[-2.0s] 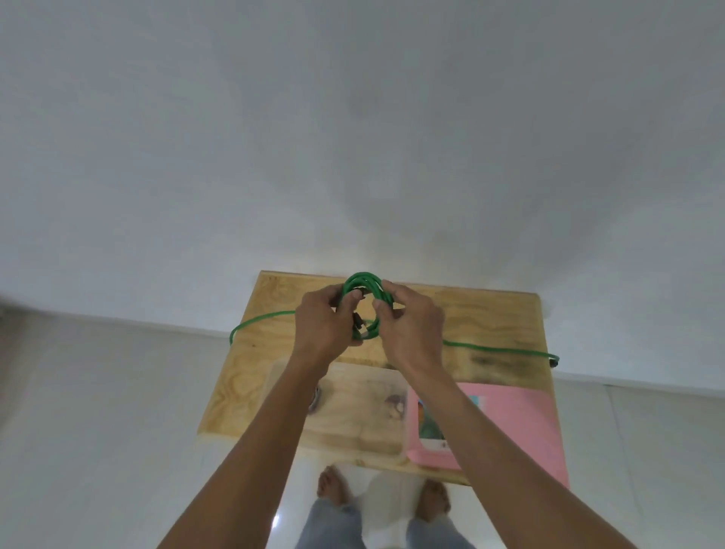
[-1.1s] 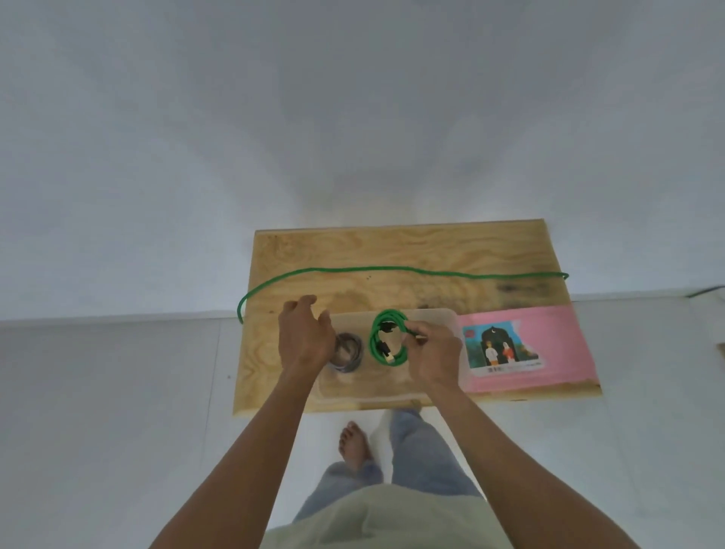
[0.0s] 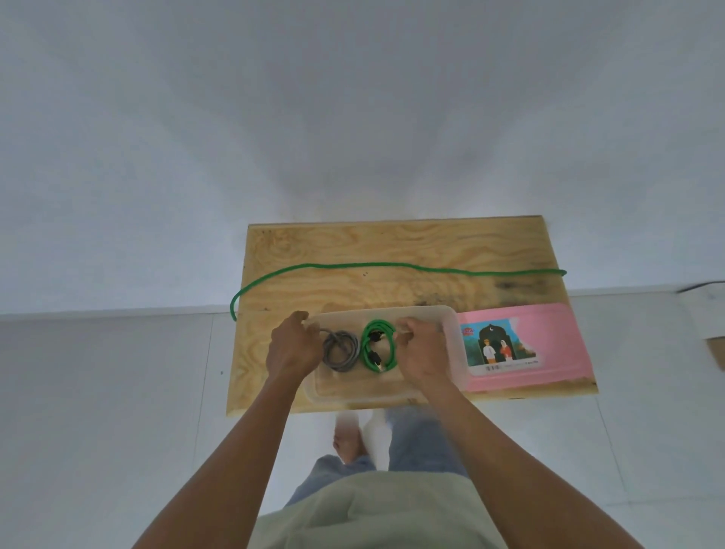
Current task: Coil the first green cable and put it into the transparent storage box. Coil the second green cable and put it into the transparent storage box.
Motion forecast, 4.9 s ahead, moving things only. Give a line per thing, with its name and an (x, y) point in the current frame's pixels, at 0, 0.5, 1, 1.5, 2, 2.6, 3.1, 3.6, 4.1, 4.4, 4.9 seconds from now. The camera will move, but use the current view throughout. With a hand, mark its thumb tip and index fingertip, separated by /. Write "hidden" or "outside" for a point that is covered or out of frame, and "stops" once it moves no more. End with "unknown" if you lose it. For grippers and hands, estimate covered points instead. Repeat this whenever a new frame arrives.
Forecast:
green cable: (385, 265) (371, 272) (376, 291) (355, 193) (341, 118) (355, 208) (358, 210) (398, 237) (375, 76) (414, 49) (447, 29)
left hand: (311, 322)/(304, 312) (313, 269)/(309, 256) (311, 279)/(309, 277) (238, 261)/(239, 274) (261, 109)/(279, 129) (433, 53)/(431, 104) (415, 31)/(442, 44) outside outside outside outside
right hand: (403, 333)/(398, 321) (400, 262)/(397, 250) (408, 271)/(401, 274) (371, 189)/(369, 186) (371, 170)/(367, 155) (450, 134)/(448, 127) (479, 45)/(461, 32) outside/(461, 25) (441, 42)/(422, 64) outside outside

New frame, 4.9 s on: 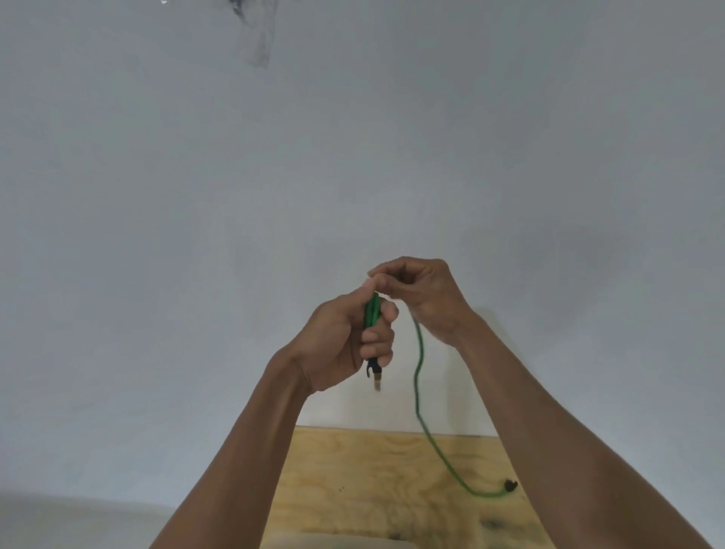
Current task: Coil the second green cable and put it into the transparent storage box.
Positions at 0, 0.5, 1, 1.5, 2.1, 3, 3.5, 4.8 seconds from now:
green cable: (375, 311) (353, 293) (344, 307) (370, 323) (400, 300) (357, 299) (399, 323) (367, 332)
left hand: (378, 279)/(394, 319) (359, 247)/(373, 265) (349, 271)/(364, 293) (363, 261)/(390, 331) (412, 255)/(427, 287) (373, 289)/(371, 331) (412, 274)/(422, 319) (386, 286)/(365, 345)
right hand: (373, 280)/(371, 277) (355, 326)/(352, 350) (356, 328)/(348, 323) (360, 305)/(380, 290) (390, 329)/(395, 340) (364, 317)/(370, 307) (386, 287)/(387, 301) (380, 315)/(387, 317)

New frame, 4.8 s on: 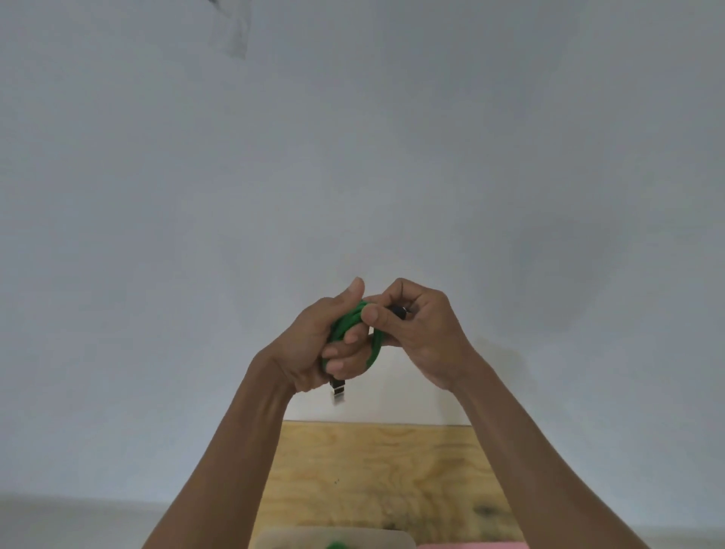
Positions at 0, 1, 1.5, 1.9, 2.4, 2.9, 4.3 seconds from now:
green cable: (353, 328) (339, 317) (337, 316) (334, 314) (344, 319) (359, 333) (361, 354)
left hand: (370, 281)/(351, 341) (299, 279)/(313, 319) (298, 288)/(317, 332) (291, 287)/(314, 330) (306, 292)/(326, 335) (321, 290)/(328, 333) (335, 306)/(332, 348)
right hand: (366, 311)/(374, 312) (354, 309)/(354, 306) (342, 318)/(344, 321) (342, 328)/(341, 320) (349, 326)/(354, 318) (350, 332)/(354, 320) (350, 361)/(367, 355)

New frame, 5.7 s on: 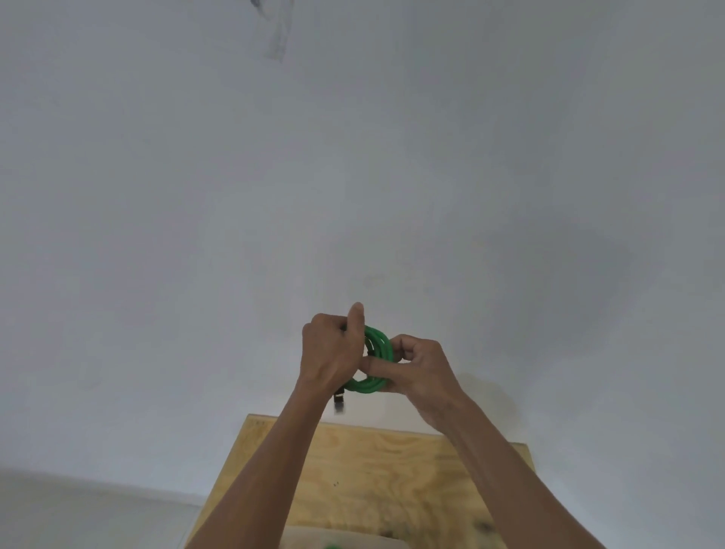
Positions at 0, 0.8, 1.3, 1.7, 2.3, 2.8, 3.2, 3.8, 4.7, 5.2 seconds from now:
green cable: (370, 359) (375, 360) (360, 375) (357, 373) (370, 358) (374, 358) (370, 362) (371, 354) (382, 366) (380, 365)
left hand: (360, 302)/(342, 348) (354, 308)/(362, 351) (358, 357)/(359, 358) (352, 356)/(348, 365) (353, 346)/(355, 346) (378, 350)/(376, 355) (378, 354)/(371, 367) (383, 341)/(379, 346) (386, 366)/(384, 354) (379, 367)/(375, 361)
right hand: (360, 366)/(373, 360) (377, 360)/(390, 346) (361, 381)/(372, 359) (353, 383)/(362, 368) (364, 374)/(371, 360) (377, 369)/(382, 350) (378, 366)/(375, 357) (382, 357)/(387, 339) (382, 370)/(379, 361) (381, 367)/(378, 363)

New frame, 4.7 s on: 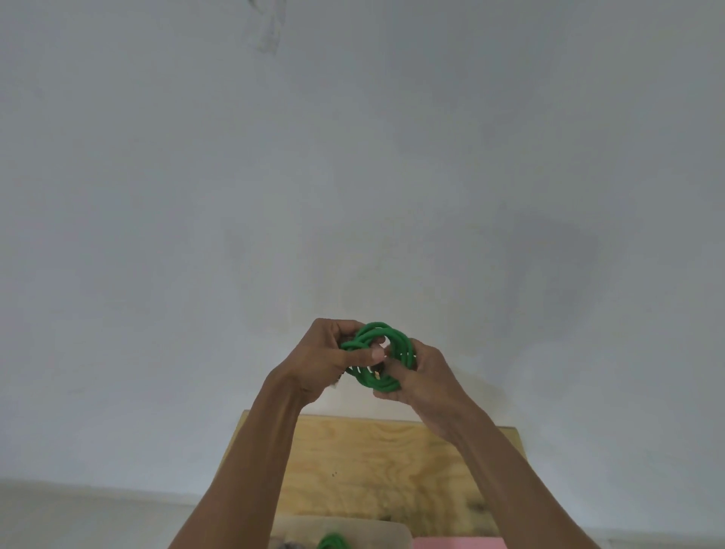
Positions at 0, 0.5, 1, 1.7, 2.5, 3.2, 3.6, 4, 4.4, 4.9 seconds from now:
green cable: (379, 355) (378, 355) (381, 354) (376, 353) (371, 338) (354, 348) (358, 340) (367, 346) (354, 351) (346, 379)
left hand: (384, 355)/(381, 344) (377, 356)/(372, 351) (381, 358)/(376, 352) (374, 337)/(381, 345) (372, 340)/(375, 327) (361, 338)/(373, 340) (344, 302)/(354, 331) (361, 309)/(365, 333) (348, 315)/(348, 346) (344, 349)/(348, 365)
right hand: (380, 359)/(376, 351) (379, 356)/(376, 353) (384, 354)/(384, 354) (377, 369)/(388, 334) (370, 338)/(373, 335) (377, 332)/(377, 340) (360, 343)/(356, 345) (364, 341)/(374, 338) (358, 343)/(365, 338) (351, 363)/(359, 365)

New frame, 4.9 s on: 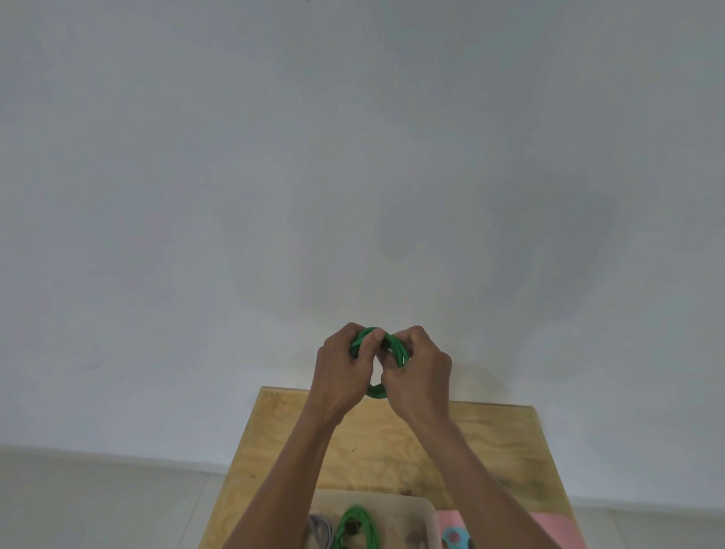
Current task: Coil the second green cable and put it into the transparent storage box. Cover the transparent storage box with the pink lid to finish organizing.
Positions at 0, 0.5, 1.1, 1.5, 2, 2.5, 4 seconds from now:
green cable: (379, 360) (350, 401) (399, 509) (394, 543) (402, 535) (403, 516) (415, 529)
pink lid with picture label: (464, 532) (464, 532) (464, 532) (464, 532) (464, 532) (464, 532) outside
left hand: (377, 329)/(381, 346) (331, 359)/(347, 388) (311, 461)/(306, 448) (280, 523)/(283, 490) (284, 521)/(292, 491) (288, 513)/(297, 484) (499, 532)/(467, 511)
right hand: (383, 344)/(392, 346) (355, 388)/(361, 367) (408, 501)/(418, 484) outside/(416, 522) outside/(426, 518) (409, 547)/(426, 505) outside/(591, 523)

